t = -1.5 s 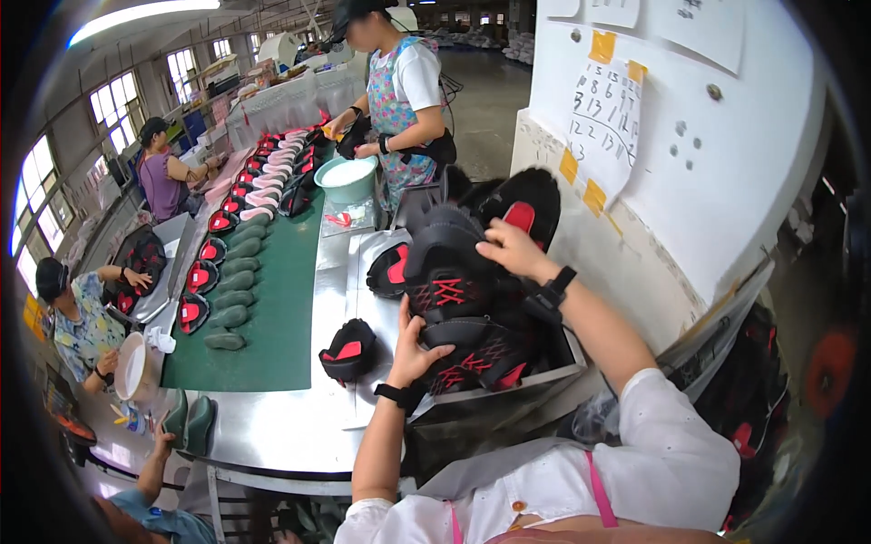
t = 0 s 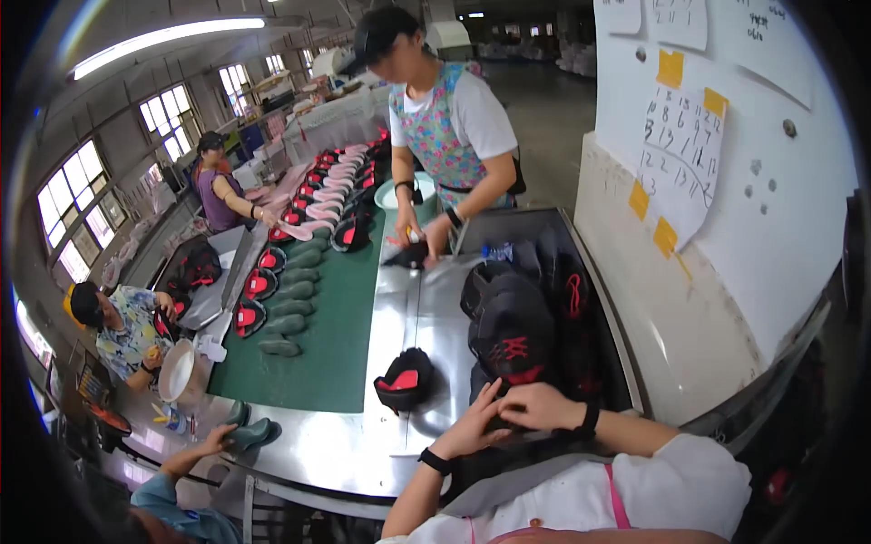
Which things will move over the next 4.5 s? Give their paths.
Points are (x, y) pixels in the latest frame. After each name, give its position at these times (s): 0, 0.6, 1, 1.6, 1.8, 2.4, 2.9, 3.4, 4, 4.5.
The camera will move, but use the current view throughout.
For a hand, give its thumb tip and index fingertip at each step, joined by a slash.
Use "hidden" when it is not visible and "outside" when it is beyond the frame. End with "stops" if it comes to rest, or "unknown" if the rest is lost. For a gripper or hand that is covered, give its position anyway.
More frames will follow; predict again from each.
black pen: hidden hidden hidden hidden hidden hidden (598, 396) (599, 390) (598, 384) (616, 384)
left hand: (508, 430)/(511, 393) (527, 456)/(532, 423) (522, 446)/(529, 429) (524, 443)/(526, 435) (532, 435)/(544, 412) (540, 439)/(549, 415) (522, 438)/(525, 432) (525, 435)/(522, 424) (526, 434)/(521, 387) (528, 435)/(521, 387)
right hand: (507, 415)/(504, 405) (601, 387)/(591, 400) (603, 387)/(596, 401) (592, 408)/(594, 417) (606, 408)/(611, 414) (593, 415)/(597, 420) (588, 402)/(589, 406) (589, 394)/(590, 400) (589, 385)/(587, 390) (631, 364)/(623, 363)

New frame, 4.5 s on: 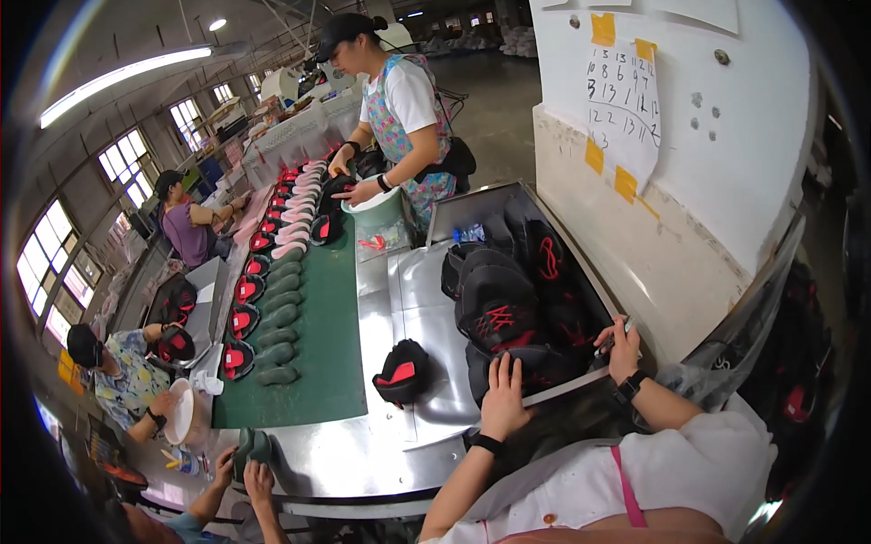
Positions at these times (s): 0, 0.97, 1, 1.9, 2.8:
black pen: (611, 341) (593, 345) (592, 345) (592, 347) (727, 501)
left hand: (535, 407)/(518, 360) (535, 408)/(522, 363) (535, 408)/(522, 363) (537, 412)/(533, 374) (512, 400)/(500, 354)
right hand: (622, 319)/(614, 320) (586, 342)/(588, 346) (586, 342)/(588, 346) (585, 346)/(589, 351) (718, 497)/(706, 501)

